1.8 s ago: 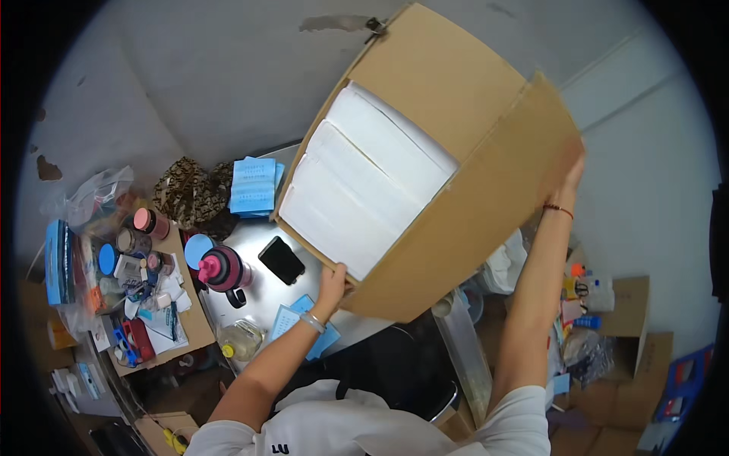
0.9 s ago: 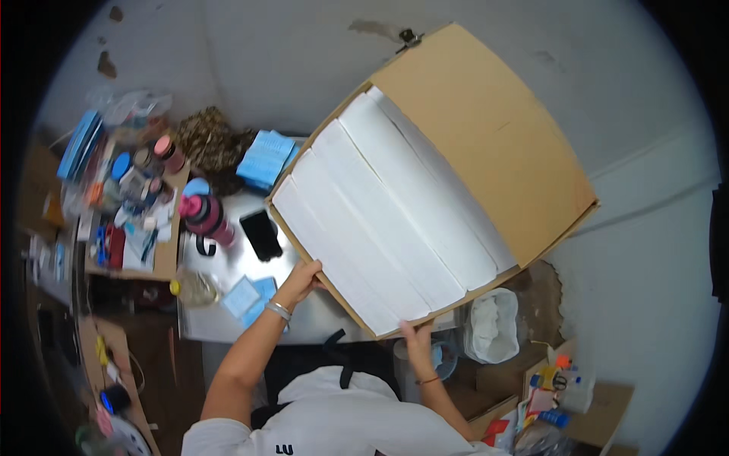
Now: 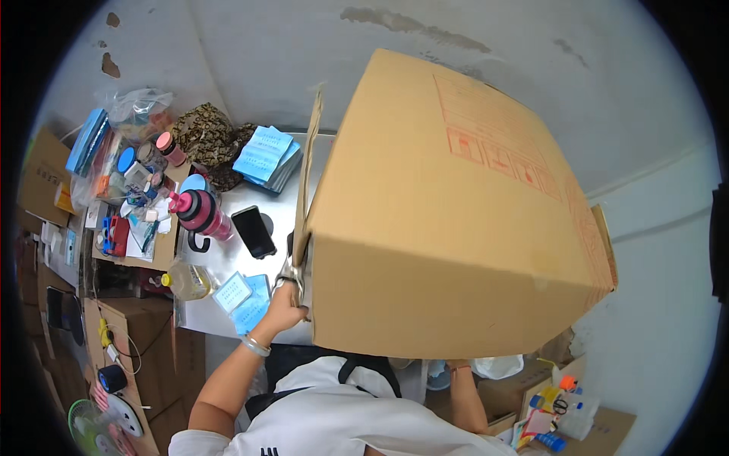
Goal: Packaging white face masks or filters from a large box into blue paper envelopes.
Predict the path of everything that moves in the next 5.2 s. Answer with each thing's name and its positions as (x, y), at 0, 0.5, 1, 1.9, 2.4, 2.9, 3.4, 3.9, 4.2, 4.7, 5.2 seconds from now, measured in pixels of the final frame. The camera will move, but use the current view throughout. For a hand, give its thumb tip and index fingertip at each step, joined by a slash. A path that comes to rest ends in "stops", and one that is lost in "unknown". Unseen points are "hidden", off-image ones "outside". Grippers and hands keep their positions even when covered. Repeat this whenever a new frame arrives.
large cardboard box: (450, 211) (458, 155) (421, 157) (455, 136) (463, 168) (432, 178) (441, 218) stops
clear bottle with yellow cap: (188, 280) (188, 280) (188, 280) (429, 323) (529, 100) hidden hidden hidden hidden (538, 170) (538, 170)
left hand: (307, 305)/(301, 267) (345, 241)/(335, 191) (372, 254)/(379, 219) (463, 2)/(487, 33) (336, 217)/(314, 182) (353, 220)/(326, 198) (316, 351)/(319, 346) (352, 330)/(354, 326) (304, 384)/(298, 380) (394, 233)/(408, 221) (399, 172)/(412, 146)
right hand: (447, 325)/(444, 317) (435, 246)/(433, 244) (237, 322)/(226, 301) (464, 316)/(475, 317) (537, 117)/(562, 113) (427, 281)/(432, 269) (354, 359)/(352, 353) (380, 355)/(379, 350) (340, 384)/(338, 383) (417, 314)/(417, 309) (509, 214)/(511, 206)

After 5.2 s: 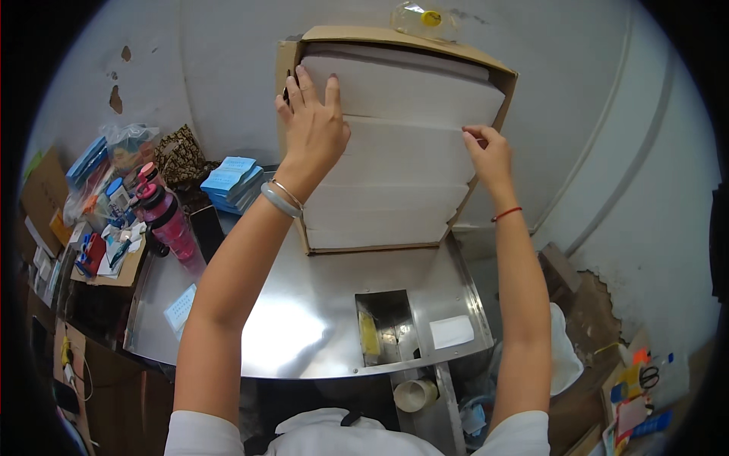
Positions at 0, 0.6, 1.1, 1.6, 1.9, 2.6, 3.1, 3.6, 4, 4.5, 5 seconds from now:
long stack of white sheets: (404, 91) (408, 92) (402, 93) (401, 94) (410, 94) (475, 181) (453, 309) (450, 312) (451, 316) (460, 318) (451, 310)
left hand: (335, 120)/(332, 76) (346, 78)/(322, 59) (353, 86)/(317, 51) (372, 94)/(349, 60) (377, 100)/(356, 58) (410, 190)/(407, 148) (403, 281)/(429, 254) (396, 254)/(396, 232) (395, 244)/(399, 237) (479, 208)/(487, 202) (378, 226)/(373, 225)
right hand: (465, 134)/(465, 131) (479, 127)/(488, 115) (460, 91)/(501, 96) (462, 88)/(493, 92) (468, 90)/(504, 82) (526, 239)/(583, 235) (471, 358)/(508, 335) (466, 376)/(488, 366) (460, 374)/(482, 365) (446, 367)/(466, 359) (449, 371)/(470, 361)

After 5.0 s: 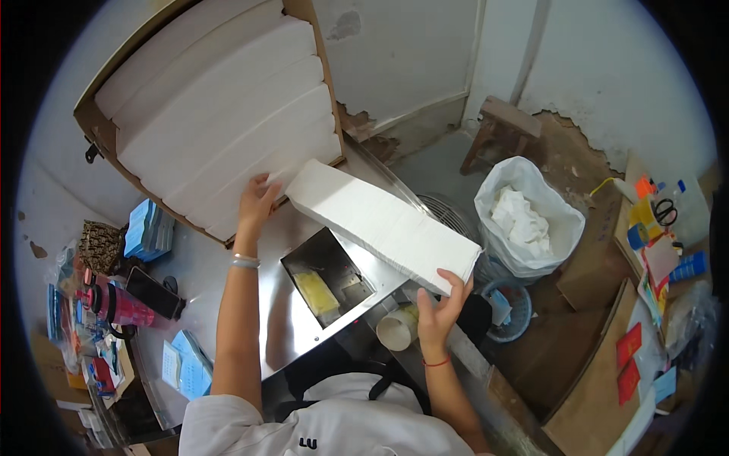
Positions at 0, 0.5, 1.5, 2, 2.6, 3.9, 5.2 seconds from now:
long stack of white sheets: (382, 226) (401, 233) (396, 228) (405, 229) (415, 238) hidden hidden
block of white sheets: hidden hidden hidden hidden hidden (365, 200) (332, 219)
block of white sheets: hidden hidden hidden hidden hidden (413, 256) (396, 236)
thin stack of blue envelopes: (188, 366) (188, 366) (188, 366) (188, 366) (188, 366) (188, 366) (215, 345)
left hand: (274, 180)/(272, 180) (468, 126)/(463, 125) (324, 203)/(309, 189) (347, 239)/(344, 195) (327, 206)/(304, 194) (352, 211)/(340, 214) (229, 344)/(199, 326)
right hand: (420, 292)/(438, 271) (411, 295)/(429, 275) (450, 284)/(461, 273) (460, 286)/(476, 267) (451, 284)/(469, 268) (406, 284)/(432, 250) (395, 246)/(404, 212)

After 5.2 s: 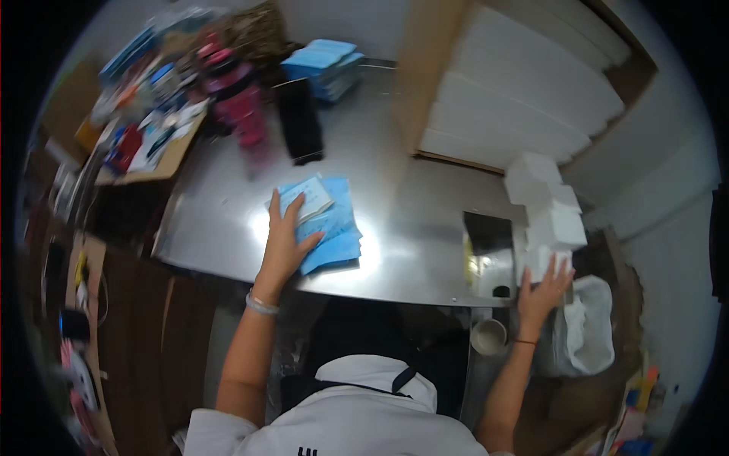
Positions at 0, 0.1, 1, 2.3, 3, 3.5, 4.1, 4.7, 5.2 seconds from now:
thin stack of blue envelopes: (321, 226) (332, 222) (356, 213) stops
blue envelope: hidden hidden (436, 276) (493, 264) hidden hidden hidden hidden hidden
blue envelope: hidden hidden hidden (390, 238) (435, 273) hidden hidden hidden hidden
blue envelope: hidden hidden hidden hidden hidden (443, 275) (445, 276) (491, 264) hidden
left hand: (318, 234)/(301, 193) (325, 233)/(309, 193) (437, 272)/(438, 253) (378, 257)/(373, 242) (416, 300)/(430, 286) (433, 305)/(428, 279) (428, 297)/(456, 267) (333, 228)/(329, 206) (413, 291)/(422, 272)
right hand: (528, 269)/(554, 253) (518, 270)/(543, 251) (533, 270)/(536, 259) (526, 275)/(530, 262) (492, 276)/(493, 260) (526, 278)/(529, 267) (451, 280)/(444, 269) (519, 275)/(525, 265) (447, 309)/(447, 289)

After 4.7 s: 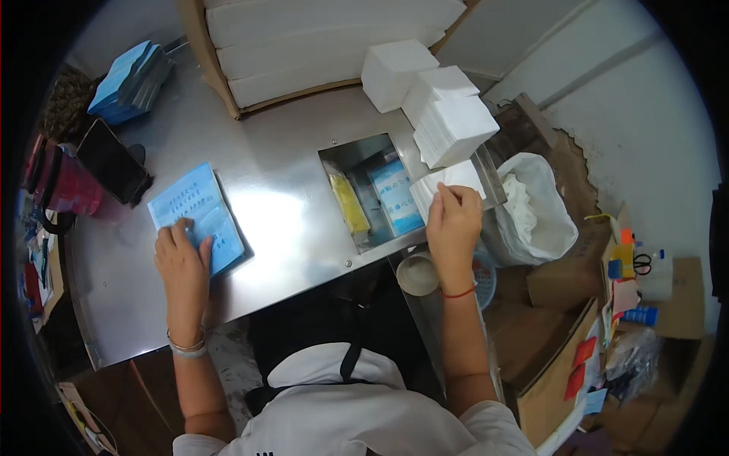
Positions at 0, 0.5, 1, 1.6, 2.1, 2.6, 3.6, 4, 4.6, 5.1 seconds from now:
blue envelope: hidden hidden (317, 236) (341, 234) (390, 210) (390, 210) hidden hidden hidden hidden
blue envelope: hidden hidden hidden hidden hidden hidden (338, 240) (344, 222) (394, 194) hidden
left hand: (203, 241)/(187, 222) (313, 267)/(312, 243) (325, 269)/(320, 243) (311, 255)/(326, 222) (236, 249)/(215, 217) (320, 262)/(310, 246) (336, 263)/(315, 229) (338, 260)/(357, 220) (204, 247)/(185, 226) (344, 267)/(321, 250)
right hand: (436, 198)/(440, 184) (355, 278)/(343, 257) (434, 201)/(441, 187) (348, 266)/(333, 250) (419, 199)/(425, 190) (446, 206)/(446, 181) (433, 204)/(435, 185) (346, 230)/(339, 223) (425, 199)/(429, 185) (424, 204)/(429, 187)

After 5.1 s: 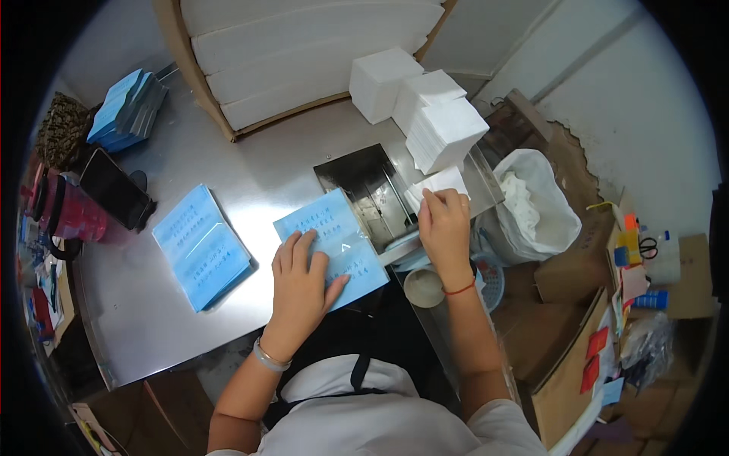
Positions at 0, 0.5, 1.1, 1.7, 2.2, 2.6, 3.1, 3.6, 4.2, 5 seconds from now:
block of white sheets: (448, 135) (448, 135) (448, 135) (448, 135) (448, 135) (448, 138) (439, 159) (444, 165) stops
block of white sheets: (437, 190) (437, 190) (437, 190) (437, 190) (436, 193) (468, 114) hidden hidden hidden hidden
blue envelope: hidden hidden (325, 244) (343, 245) (400, 212) (400, 212) hidden hidden hidden hidden
blue envelope: hidden hidden hidden hidden hidden hidden hidden (282, 240) (336, 246) (333, 247)
left hand: (348, 277)/(325, 261) (315, 280)/(309, 258) (343, 267)/(328, 236) (331, 274)/(343, 236) (246, 291)/(216, 228) (225, 288)/(217, 249) (213, 264)/(201, 226) (291, 265)/(277, 253) (322, 280)/(307, 257) (319, 277)/(303, 242)
right hand: (423, 208)/(426, 191) (349, 287)/(333, 272) (423, 214)/(425, 198) (350, 251)/(341, 242) (437, 194)/(451, 185) (457, 111)/(467, 105) (423, 163)/(442, 139) (455, 165)/(451, 146) (471, 170)/(474, 133) (453, 167)/(452, 155)

